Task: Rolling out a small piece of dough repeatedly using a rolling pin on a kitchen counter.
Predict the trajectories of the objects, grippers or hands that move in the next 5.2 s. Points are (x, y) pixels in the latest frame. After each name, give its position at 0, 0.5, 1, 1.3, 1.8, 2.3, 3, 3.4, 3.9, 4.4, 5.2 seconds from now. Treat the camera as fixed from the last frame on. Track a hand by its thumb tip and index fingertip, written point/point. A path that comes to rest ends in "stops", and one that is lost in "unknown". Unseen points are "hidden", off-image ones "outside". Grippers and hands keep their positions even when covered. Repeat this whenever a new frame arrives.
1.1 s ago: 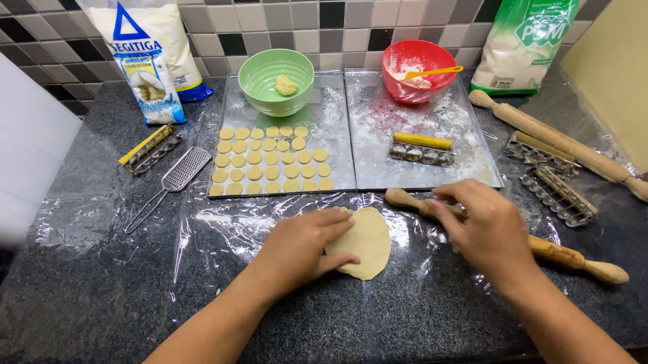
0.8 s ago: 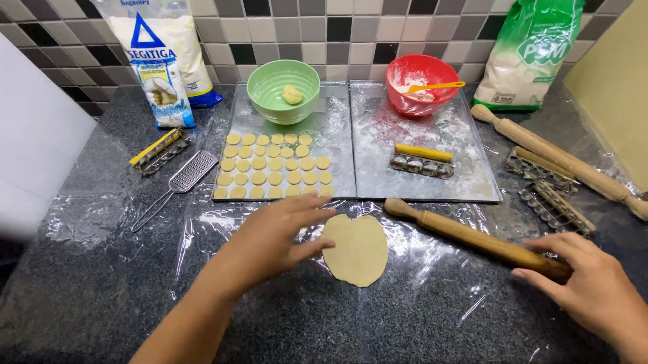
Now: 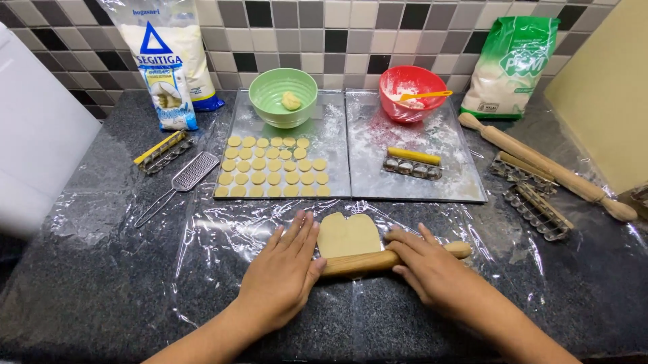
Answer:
darker wooden rolling pin: (367, 263) (356, 237) (369, 288) (364, 271) (357, 252) (359, 220) (363, 245) (360, 230) (360, 249) (358, 227) (364, 273)
flat sheet of dough: (349, 241) (345, 227) (348, 243) (348, 247) (348, 241) (348, 247) (349, 235) (349, 248) (348, 237) (349, 247) (349, 245)
left hand: (324, 261)/(317, 225) (326, 215)/(304, 188) (329, 305)/(315, 254) (326, 260)/(310, 220) (330, 226)/(308, 189) (330, 170)/(305, 136) (338, 226)/(315, 182) (335, 187)/(306, 158) (336, 230)/(310, 195) (325, 181)/(296, 156) (330, 286)/(309, 233)
right hand: (396, 269)/(386, 253) (364, 217)/(377, 181) (382, 326)/(403, 257) (376, 283)/(394, 223) (366, 234)/(380, 190) (364, 172)/(383, 140) (369, 229)/(379, 188) (365, 199)/(373, 173) (364, 239)/(379, 198) (363, 187)/(378, 149) (377, 288)/(395, 230)

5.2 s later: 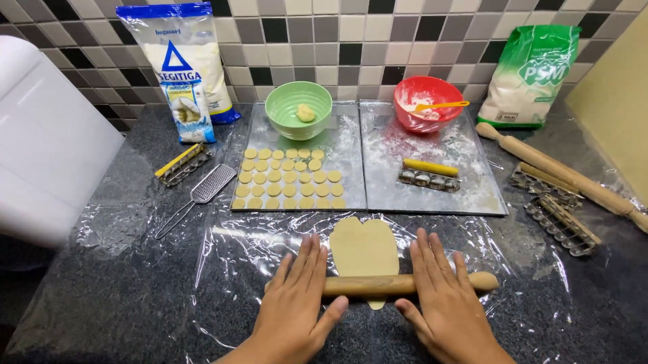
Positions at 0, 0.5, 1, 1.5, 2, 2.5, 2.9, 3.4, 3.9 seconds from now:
darker wooden rolling pin: (381, 286) (371, 231) (377, 267) (466, 252) (510, 229) (514, 225) stops
flat sheet of dough: (366, 258) (364, 258) (360, 253) (370, 260) (371, 261) (369, 259) (376, 275) (374, 288) (381, 274)
left hand: (346, 298)/(325, 245) (335, 182)/(310, 160) (343, 266)/(325, 224) (346, 234)/(346, 234) (353, 241)/(346, 217) (355, 223)/(357, 221) (369, 251)/(375, 246) (360, 246)/(364, 244) (387, 322)/(396, 270)
right hand: (394, 301)/(412, 242) (372, 182)/(391, 152) (382, 275)/(404, 211) (485, 274)/(494, 250) (523, 251)/(537, 237) (433, 268)/(441, 238) (396, 260)/(386, 248) (391, 267)/(383, 262) (519, 245)/(549, 217)

